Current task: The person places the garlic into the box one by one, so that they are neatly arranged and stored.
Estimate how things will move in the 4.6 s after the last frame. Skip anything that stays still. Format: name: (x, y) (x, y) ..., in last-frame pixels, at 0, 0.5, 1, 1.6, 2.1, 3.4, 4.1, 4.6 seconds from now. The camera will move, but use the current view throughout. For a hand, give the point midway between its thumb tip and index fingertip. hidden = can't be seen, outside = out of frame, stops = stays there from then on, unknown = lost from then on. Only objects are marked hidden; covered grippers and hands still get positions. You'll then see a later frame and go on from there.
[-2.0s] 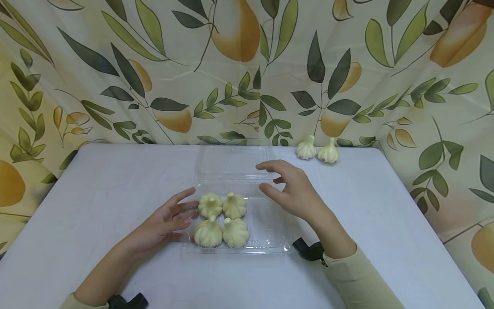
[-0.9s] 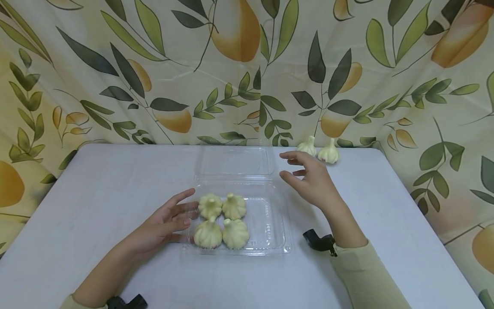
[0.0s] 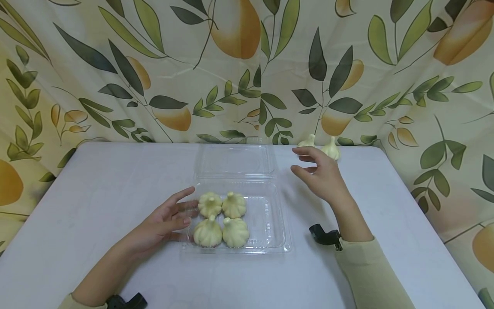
white garlic bulb: (331, 150) (331, 150) (331, 150) (331, 150) (331, 150) (329, 152) (318, 162) (317, 165)
right hand: (301, 158) (306, 158) (312, 156) (332, 140) (347, 137) (344, 147) (329, 157) (326, 158)

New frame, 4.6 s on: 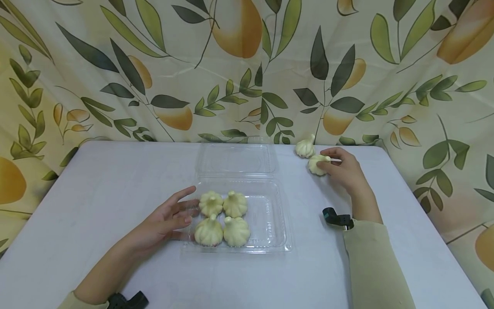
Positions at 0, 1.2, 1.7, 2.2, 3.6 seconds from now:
white garlic bulb: (318, 165) (304, 158) (298, 159) (291, 159) (283, 161)
right hand: (328, 158) (314, 153) (307, 154) (301, 155) (292, 157)

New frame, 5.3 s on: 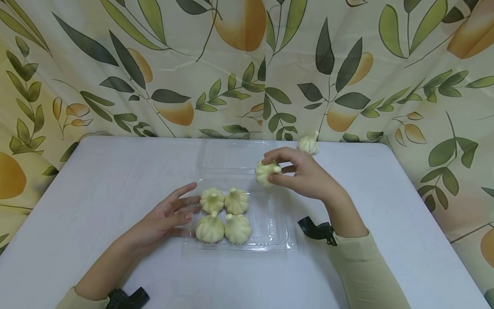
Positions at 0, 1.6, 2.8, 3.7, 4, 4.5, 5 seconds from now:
white garlic bulb: (267, 173) (260, 206) (265, 228) stops
right hand: (275, 172) (266, 205) (268, 232) (267, 219) (273, 204) (285, 165) (294, 151)

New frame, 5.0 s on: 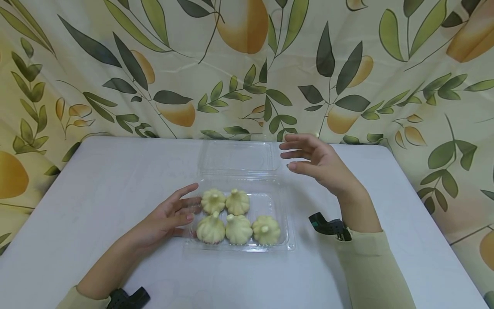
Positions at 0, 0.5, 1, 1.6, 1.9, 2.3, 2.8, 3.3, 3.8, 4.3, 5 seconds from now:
right hand: (295, 152) (304, 144) (312, 137) (319, 135) (321, 135) (322, 135) (325, 135) (328, 136) (329, 139) stops

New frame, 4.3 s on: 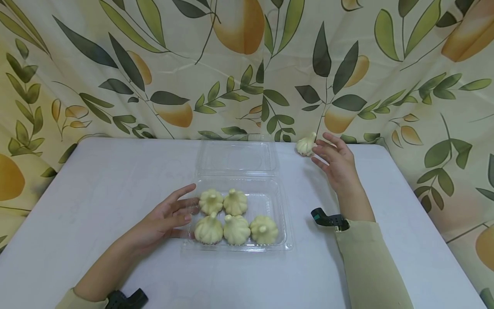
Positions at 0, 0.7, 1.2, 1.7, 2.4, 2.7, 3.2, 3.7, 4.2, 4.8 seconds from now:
white garlic bulb: (306, 146) (306, 146) (306, 146) (299, 154) (291, 168) stops
right hand: (327, 140) (325, 141) (319, 142) (310, 150) (299, 159) (299, 161) stops

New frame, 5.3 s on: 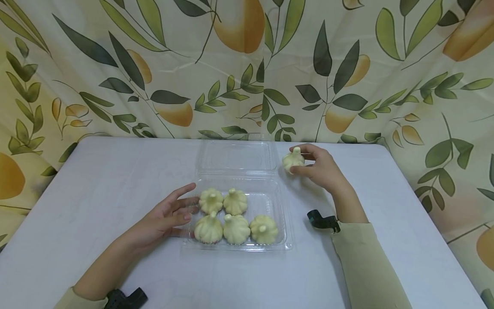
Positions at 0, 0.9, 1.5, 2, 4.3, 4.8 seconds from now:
white garlic bulb: (293, 161) (294, 157) (290, 157) (287, 158) (265, 187) (264, 198)
right hand: (300, 160) (300, 157) (296, 156) (291, 158) (272, 187) (269, 198)

